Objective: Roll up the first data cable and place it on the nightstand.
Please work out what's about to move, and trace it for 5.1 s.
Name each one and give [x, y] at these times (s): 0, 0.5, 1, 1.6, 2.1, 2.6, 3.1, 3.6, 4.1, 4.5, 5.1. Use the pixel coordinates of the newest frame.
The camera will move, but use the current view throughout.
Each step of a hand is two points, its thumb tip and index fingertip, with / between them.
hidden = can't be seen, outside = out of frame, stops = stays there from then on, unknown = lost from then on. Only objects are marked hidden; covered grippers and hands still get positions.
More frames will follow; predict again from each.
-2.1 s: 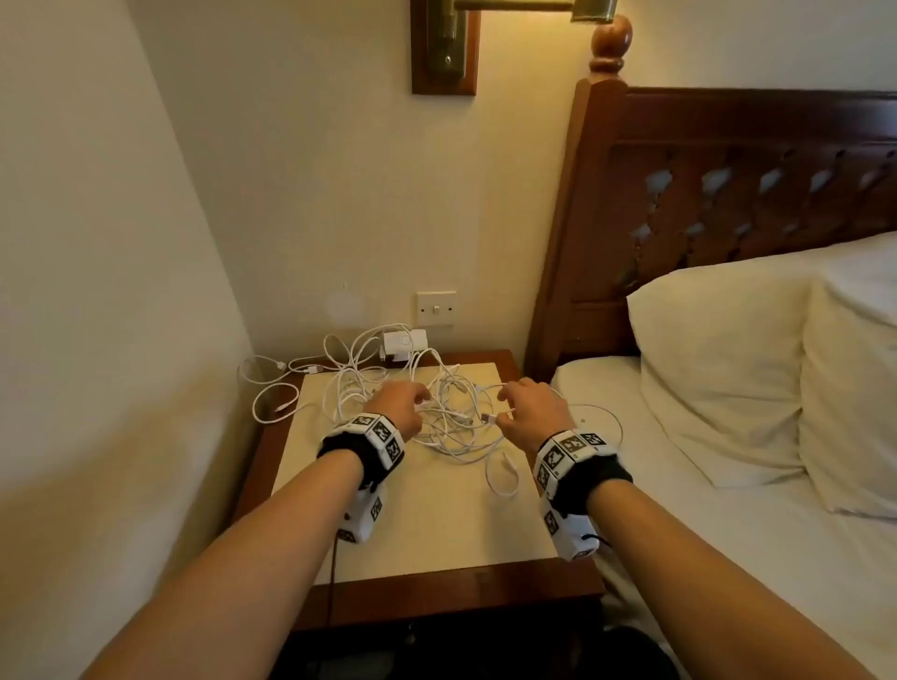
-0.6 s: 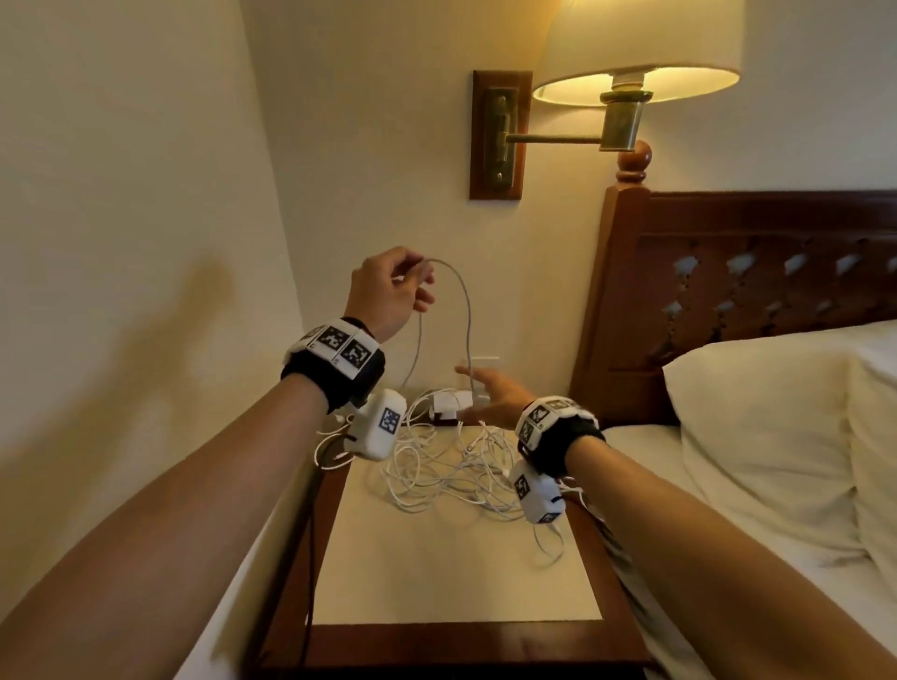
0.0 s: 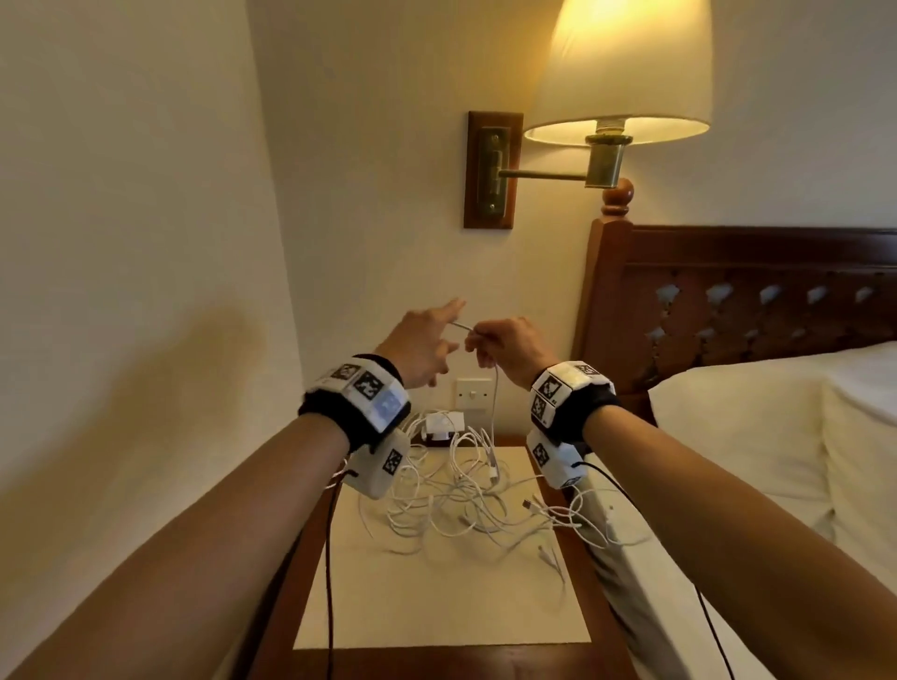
white data cable: [464, 327] [438, 303] [413, 336] [402, 335] [458, 373] [542, 373] [500, 372] [501, 377] [515, 323] [531, 368] [505, 345]
left hand: [452, 341]/[467, 301] [400, 282]/[403, 285] [373, 332]/[379, 342] [376, 327]/[379, 338] [430, 430]/[427, 438] [508, 380]/[491, 391] [492, 324]/[485, 335] [490, 315]/[499, 355] [441, 383]/[448, 406] [560, 393]/[524, 419] [478, 327]/[448, 364]
right hand: [473, 334]/[471, 352] [478, 402]/[477, 415] [492, 423]/[475, 432] [471, 404]/[459, 414] [553, 295]/[535, 313] [504, 323]/[489, 344] [510, 342]/[490, 363] [511, 340]/[493, 364] [580, 290]/[572, 300] [515, 328]/[499, 353] [537, 309]/[534, 327]

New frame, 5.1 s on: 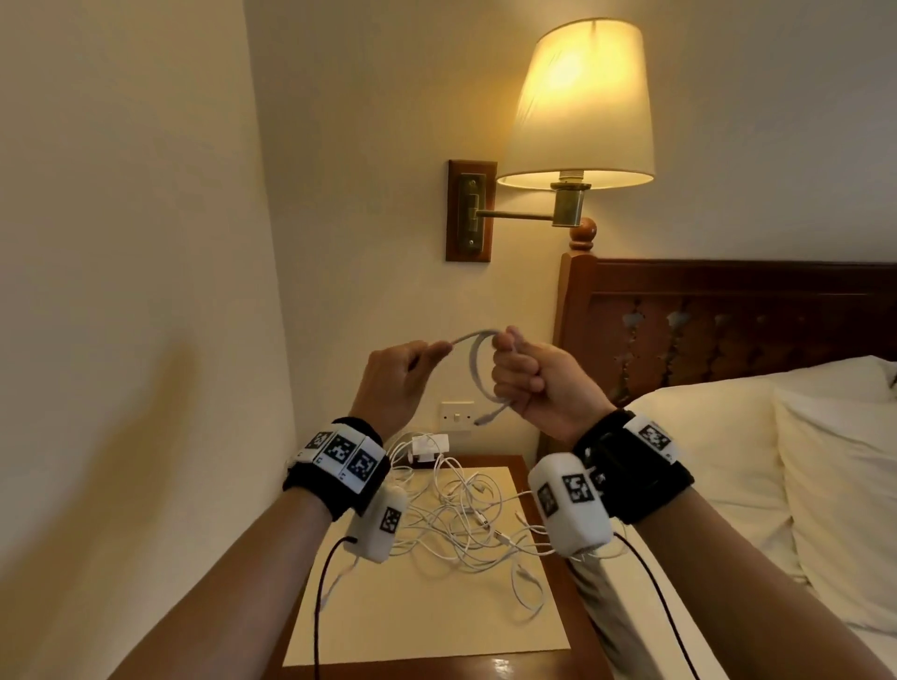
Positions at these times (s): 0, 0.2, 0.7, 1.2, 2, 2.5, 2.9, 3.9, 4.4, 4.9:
white data cable: [478, 362] [500, 337] [506, 389] [473, 388] [455, 371] [446, 388] [447, 374] [452, 368] [451, 374] [472, 359]
left hand: [454, 346]/[429, 380] [422, 384]/[415, 412] [498, 374]/[485, 384] [474, 341]/[476, 368] [441, 332]/[440, 366] [429, 351]/[425, 384] [429, 336]/[429, 369] [428, 335]/[429, 369] [425, 333]/[428, 364] [441, 342]/[448, 376]
right hand: [505, 331]/[501, 346] [532, 311]/[527, 320] [484, 343]/[471, 365] [479, 341]/[477, 371] [482, 364]/[481, 371] [493, 340]/[490, 336] [477, 378]/[470, 378] [462, 364]/[475, 342] [462, 425]/[458, 375] [507, 341]/[488, 350]

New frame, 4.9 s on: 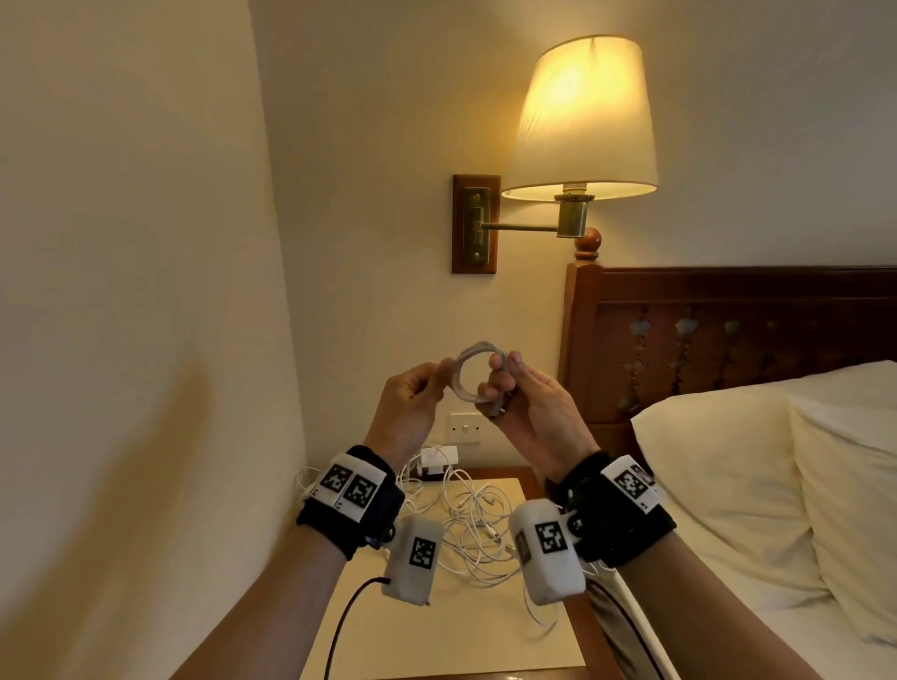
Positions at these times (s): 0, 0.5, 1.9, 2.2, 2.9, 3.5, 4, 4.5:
white data cable: [479, 373] [514, 350] [477, 377] [474, 382] [485, 358] [458, 379] [456, 389] [441, 366]
left hand: [449, 357]/[456, 390] [415, 423]/[414, 445] [451, 385]/[453, 374] [449, 378]/[465, 388] [458, 413]/[462, 421] [413, 338]/[442, 365] [453, 341]/[455, 379] [415, 329]/[426, 369]
right hand: [514, 355]/[495, 364] [552, 325]/[533, 339] [510, 348]/[501, 364] [499, 350]/[491, 368] [511, 324]/[498, 343] [471, 339]/[462, 368] [467, 348]/[455, 367] [495, 368]/[502, 379]

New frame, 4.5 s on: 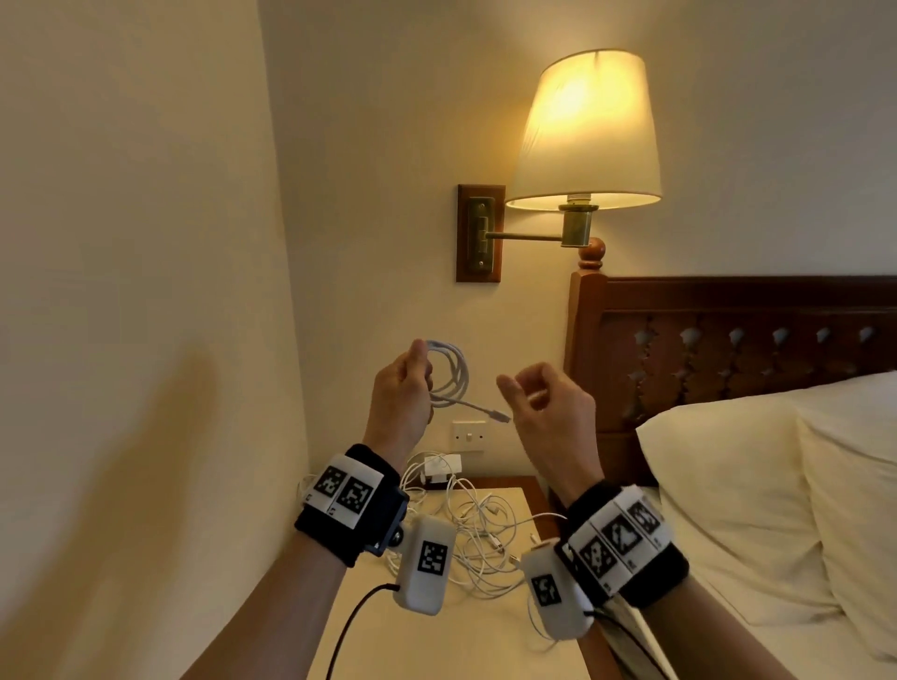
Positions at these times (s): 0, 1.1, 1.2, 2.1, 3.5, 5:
white data cable: [446, 374] [463, 385] [463, 385] [465, 394] [475, 398] [461, 405]
left hand: [420, 337]/[431, 378] [425, 356]/[441, 393] [423, 357]/[441, 394] [440, 362]/[456, 394] [436, 378]/[465, 390] [441, 398]/[450, 405]
right hand: [499, 377]/[507, 388] [480, 414]/[467, 410] [480, 415]/[469, 412] [480, 406]/[469, 388] [489, 394]/[478, 377] [476, 409]/[472, 386]

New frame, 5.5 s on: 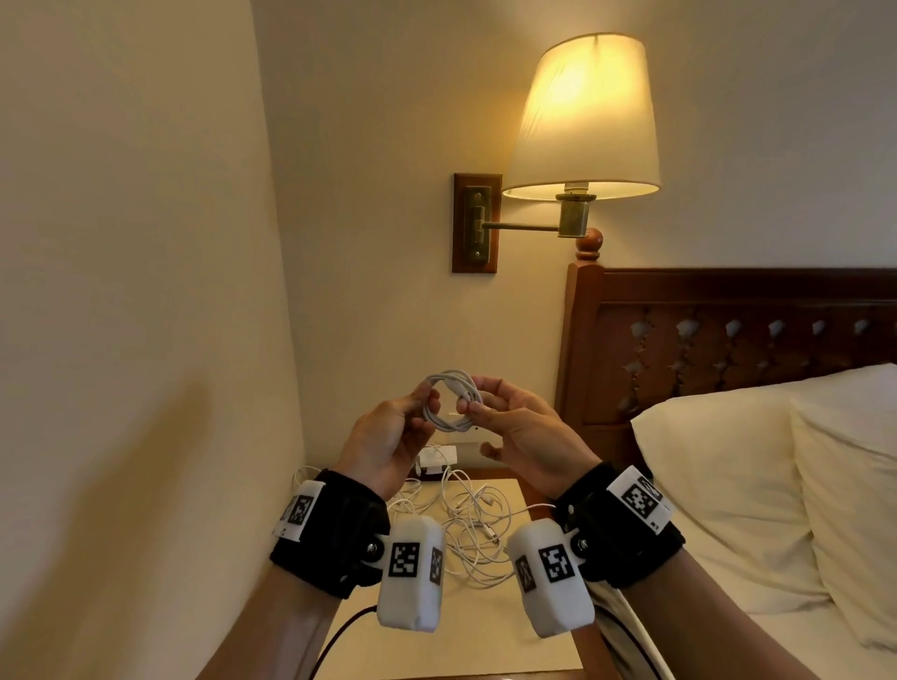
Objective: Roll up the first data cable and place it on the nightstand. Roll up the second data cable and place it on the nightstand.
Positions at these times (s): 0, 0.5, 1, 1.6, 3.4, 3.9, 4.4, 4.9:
white data cable: [451, 401] [461, 402] [467, 402] [458, 411] [316, 663] [328, 638] stops
left hand: [429, 383]/[440, 393] [439, 381]/[450, 393] [441, 387]/[454, 394] [427, 401]/[445, 405] [317, 649]/[297, 673] unknown
right hand: [467, 404]/[462, 383] [474, 410]/[460, 405] [479, 388]/[472, 397] [483, 395]/[482, 395] outside unknown

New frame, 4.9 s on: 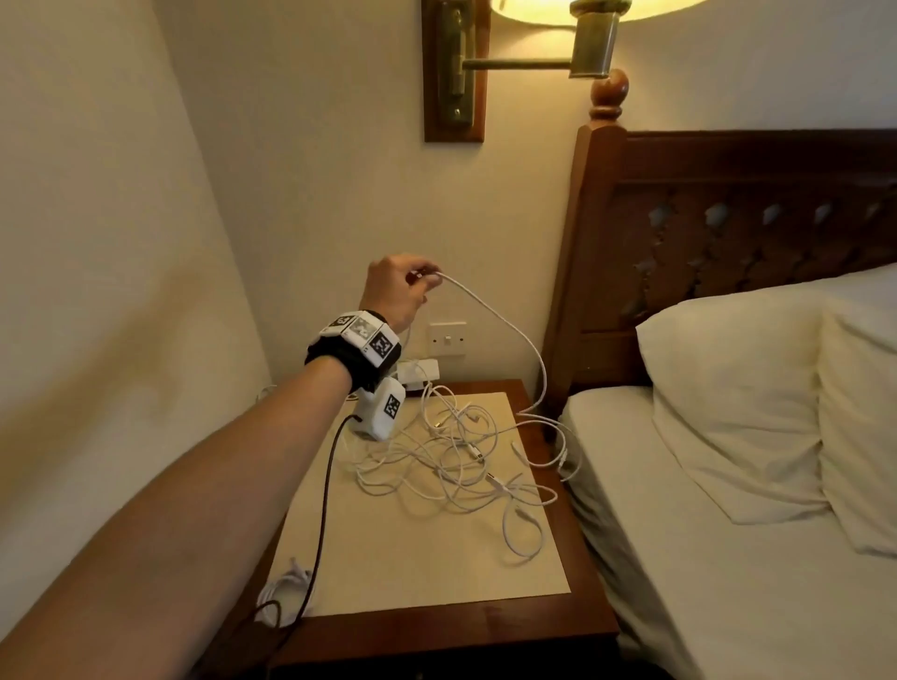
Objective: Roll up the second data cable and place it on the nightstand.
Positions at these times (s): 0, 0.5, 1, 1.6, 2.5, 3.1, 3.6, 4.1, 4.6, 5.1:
white data cable: hidden [422, 158] [453, 206] [408, 228] [452, 206] [548, 272] [486, 324] [442, 281] [447, 281] [440, 276]

